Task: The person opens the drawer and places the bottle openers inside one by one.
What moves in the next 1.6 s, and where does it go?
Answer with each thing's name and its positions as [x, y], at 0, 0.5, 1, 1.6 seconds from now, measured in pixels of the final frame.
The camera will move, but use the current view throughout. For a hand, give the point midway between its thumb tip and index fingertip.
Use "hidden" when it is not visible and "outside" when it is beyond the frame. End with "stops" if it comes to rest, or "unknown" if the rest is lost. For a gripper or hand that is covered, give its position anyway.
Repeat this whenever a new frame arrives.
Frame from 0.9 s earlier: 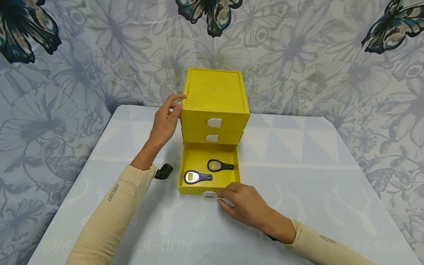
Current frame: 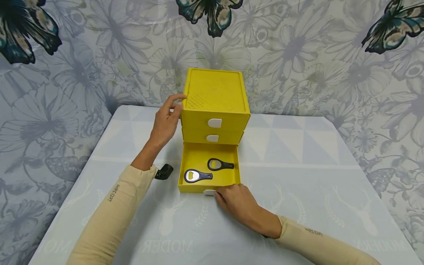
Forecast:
yellow plastic drawer with white handle: [209, 171] [210, 165] [210, 160] [210, 153]
right hand: [219, 198] [219, 189] [216, 175] [217, 163]

